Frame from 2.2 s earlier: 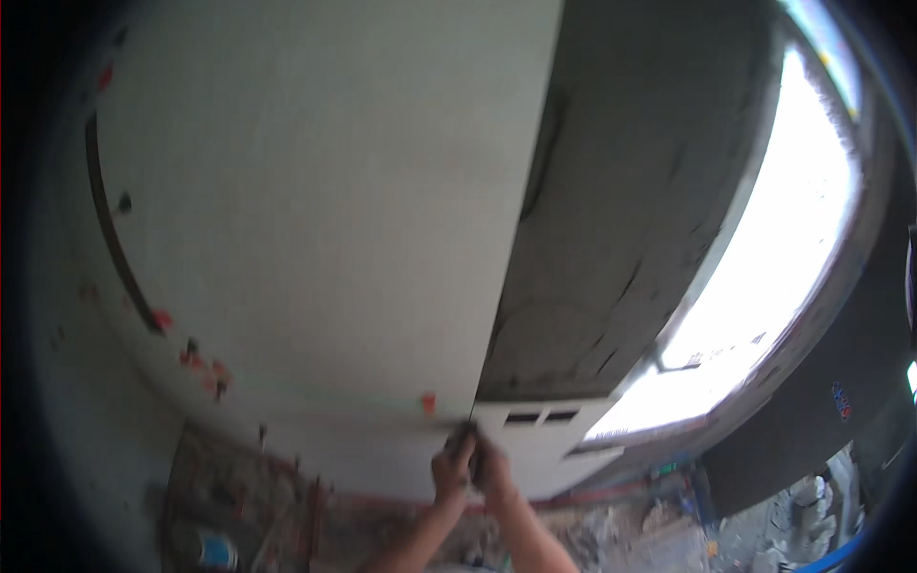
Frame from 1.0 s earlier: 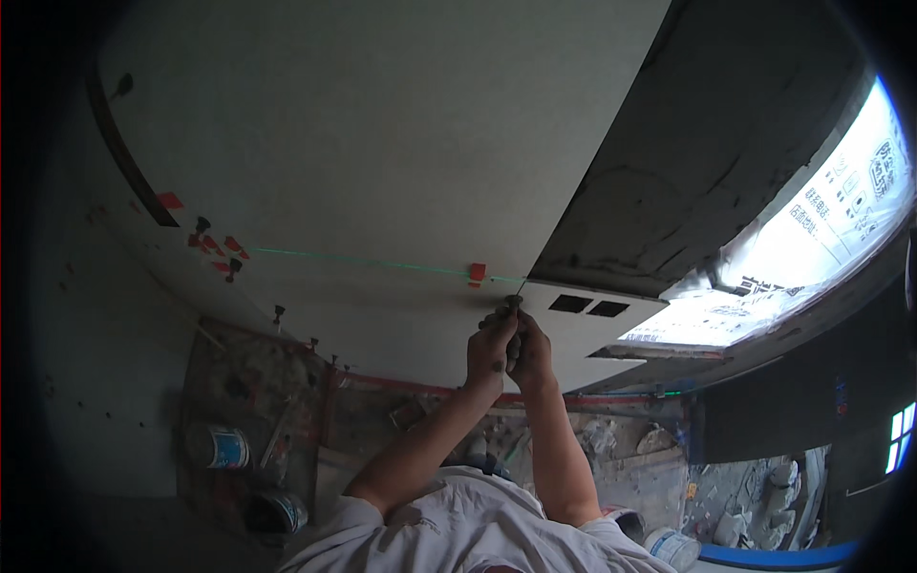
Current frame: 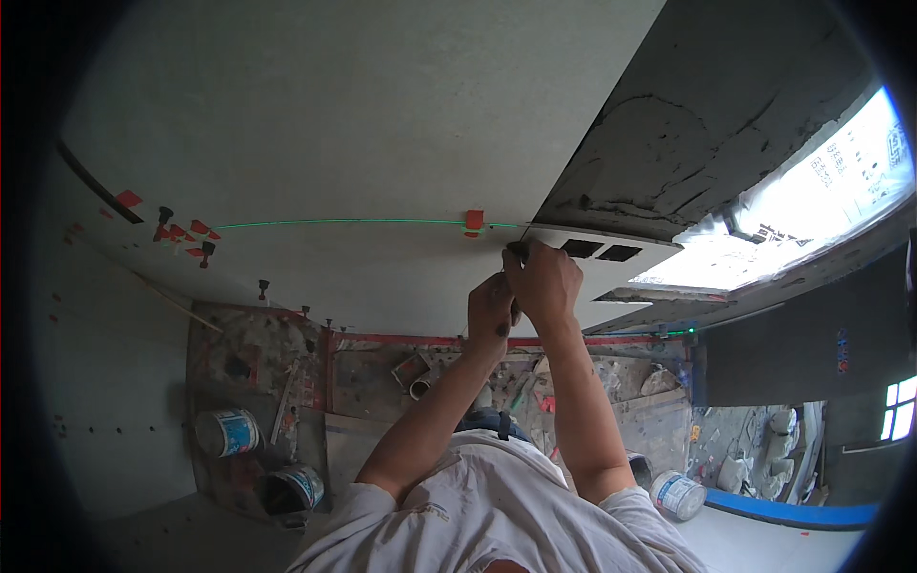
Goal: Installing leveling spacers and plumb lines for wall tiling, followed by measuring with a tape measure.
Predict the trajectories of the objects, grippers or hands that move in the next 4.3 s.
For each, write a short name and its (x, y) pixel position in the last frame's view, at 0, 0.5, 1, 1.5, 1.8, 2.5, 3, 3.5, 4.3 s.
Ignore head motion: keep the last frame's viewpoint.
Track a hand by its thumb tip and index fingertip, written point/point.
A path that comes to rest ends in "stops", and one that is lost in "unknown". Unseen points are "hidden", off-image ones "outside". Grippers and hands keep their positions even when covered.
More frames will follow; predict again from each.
black and red tile leveling spacer: hidden hidden hidden hidden hidden hidden (508, 383) (494, 374) (464, 321)
left hand: (514, 273)/(519, 292) (520, 274)/(522, 296) (496, 249)/(532, 257) (500, 252)/(533, 260) (498, 252)/(523, 255) (440, 400)/(439, 408) (469, 381)/(463, 379) (489, 375)/(493, 373) (463, 328)/(459, 326)
right hand: (508, 252)/(526, 258) (510, 252)/(530, 265) (535, 270)/(521, 289) (518, 273)/(516, 289) (510, 269)/(511, 277) (519, 418)/(520, 421) (505, 387)/(512, 380) (495, 379)/(501, 369) (479, 358)/(483, 361)

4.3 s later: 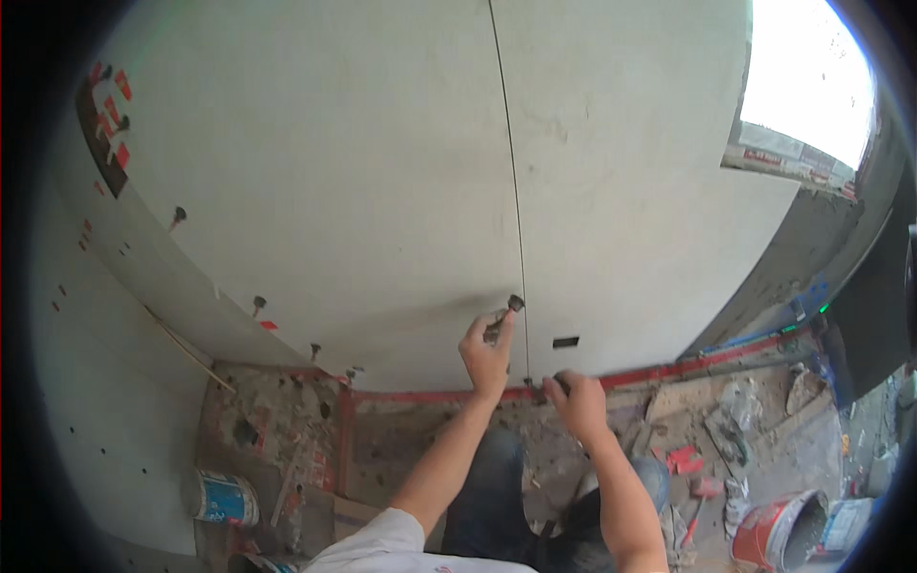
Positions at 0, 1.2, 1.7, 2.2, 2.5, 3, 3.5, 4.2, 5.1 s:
black and red tile leveling spacer: (513, 307) (518, 282) (523, 280) (529, 286) (530, 283) (530, 282) (530, 278) (527, 274) (551, 270)
left hand: (511, 318)/(505, 320) (517, 298)/(512, 306) (528, 289)/(518, 308) (536, 297)/(527, 305) (533, 305)/(525, 307) (533, 302)/(539, 300) (530, 291)/(541, 308) (533, 285)/(544, 302) (543, 280)/(552, 293)
right hand: (551, 379)/(561, 386) (538, 393)/(548, 389) (549, 381)/(556, 378) (532, 275)/(526, 295) (526, 280)/(549, 293) (529, 280)/(542, 288) (520, 275)/(540, 287) (534, 269)/(542, 290) (560, 264)/(555, 278)

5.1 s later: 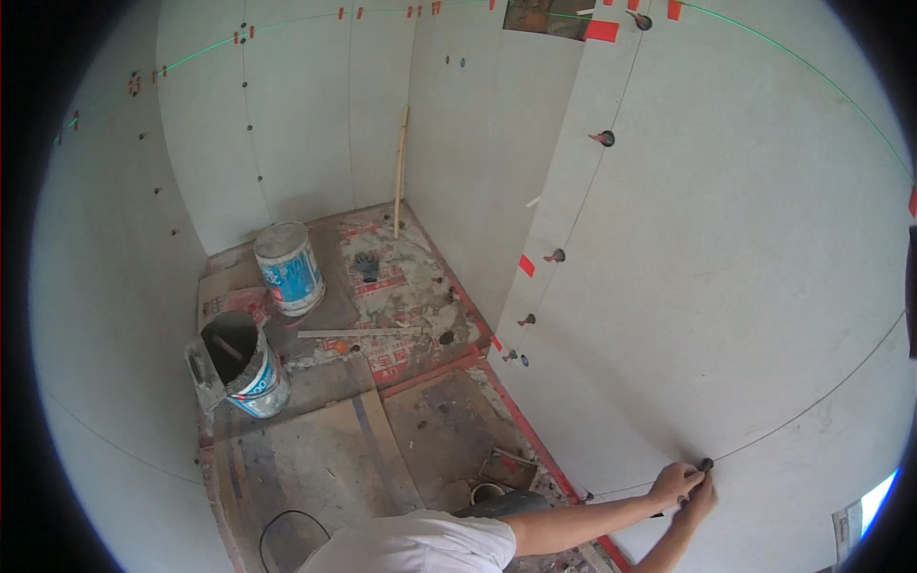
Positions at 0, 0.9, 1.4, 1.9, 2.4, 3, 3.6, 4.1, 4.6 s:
black and red tile leveling spacer: hidden hidden hidden hidden hidden outside (674, 539) (723, 497) (765, 480)
left hand: (700, 470)/(690, 481) (697, 469)/(689, 481) (684, 477)/(679, 485) (698, 457)/(689, 466) (701, 464)/(689, 468) (552, 519)/(544, 517) (670, 536)/(671, 530) (706, 504)/(705, 504) (715, 486)/(710, 488)
right hand: (709, 469)/(695, 472) (705, 458)/(707, 470) (695, 469)/(683, 474) (687, 467)/(673, 470) (689, 478)/(680, 481) (544, 566)/outside (676, 542)/(679, 536) (718, 518)/(713, 513) (755, 490)/(753, 491)

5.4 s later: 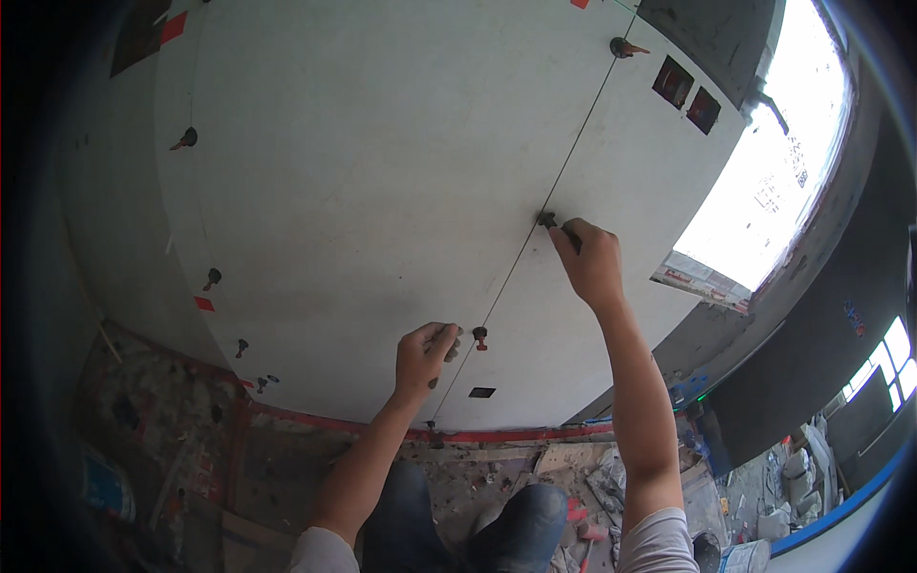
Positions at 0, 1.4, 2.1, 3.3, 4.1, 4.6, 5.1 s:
left hand: (453, 327)/(459, 333) (542, 224)/(549, 248) (539, 226)/(542, 251) (551, 225)/(553, 252) (527, 234)/(536, 208) (534, 234)/(543, 219) (502, 230)/(518, 221)
right hand: (557, 230)/(569, 237) (539, 209)/(542, 237) (547, 216)/(539, 238) (540, 210)/(552, 237) (541, 231)/(549, 245) (542, 230)/(539, 250) (546, 251)/(542, 264)

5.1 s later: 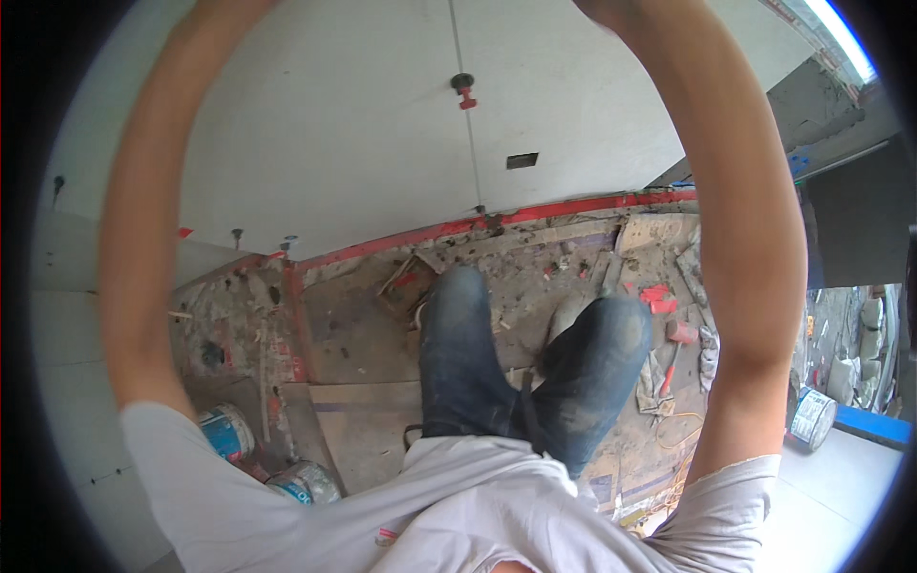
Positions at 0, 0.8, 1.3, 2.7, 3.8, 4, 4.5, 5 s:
black and red tile leveling spacer: hidden (527, 263) (516, 245) (480, 182) (471, 167) stops
left hand: outside (514, 268)/(522, 276) (501, 252)/(500, 254) (458, 218)/(473, 220) (472, 172)/(478, 179) (471, 179)/(480, 186) stops
right hand: outside (530, 265)/(531, 254) (513, 240)/(514, 238) (481, 188)/(491, 191) (491, 168)/(495, 184) (464, 169)/(474, 170) (470, 165)/(480, 178) (480, 169)/(472, 177)

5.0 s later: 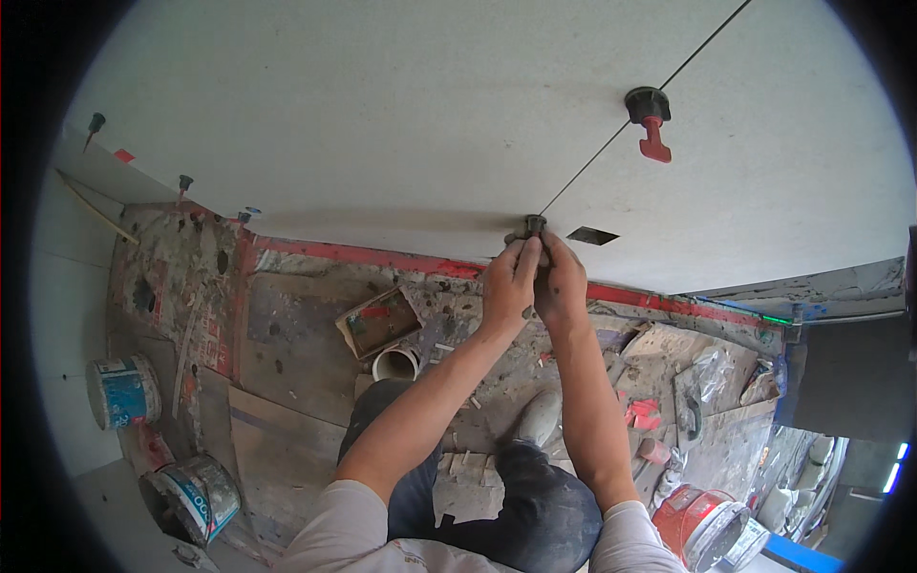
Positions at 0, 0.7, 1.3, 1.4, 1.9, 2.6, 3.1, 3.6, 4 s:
black and red tile leveling spacer: (534, 228) (533, 224) (534, 225) (529, 222) (533, 225) (518, 228) (519, 230) (492, 226) (475, 226)
left hand: (533, 242)/(534, 262) (529, 242)/(536, 259) (532, 242)/(540, 258) (529, 243)/(536, 259) (529, 245)/(536, 263) (499, 219)/(510, 234) (528, 222)/(530, 234) (508, 218)/(504, 228) (430, 357)/(414, 342)
right hand: (544, 232)/(529, 237) (550, 228)/(530, 239) (553, 232)/(530, 232) (544, 229)/(525, 231) (530, 230)/(535, 238) (532, 244)/(535, 250) (528, 240)/(523, 253) (507, 244)/(509, 253) (574, 393)/(580, 393)

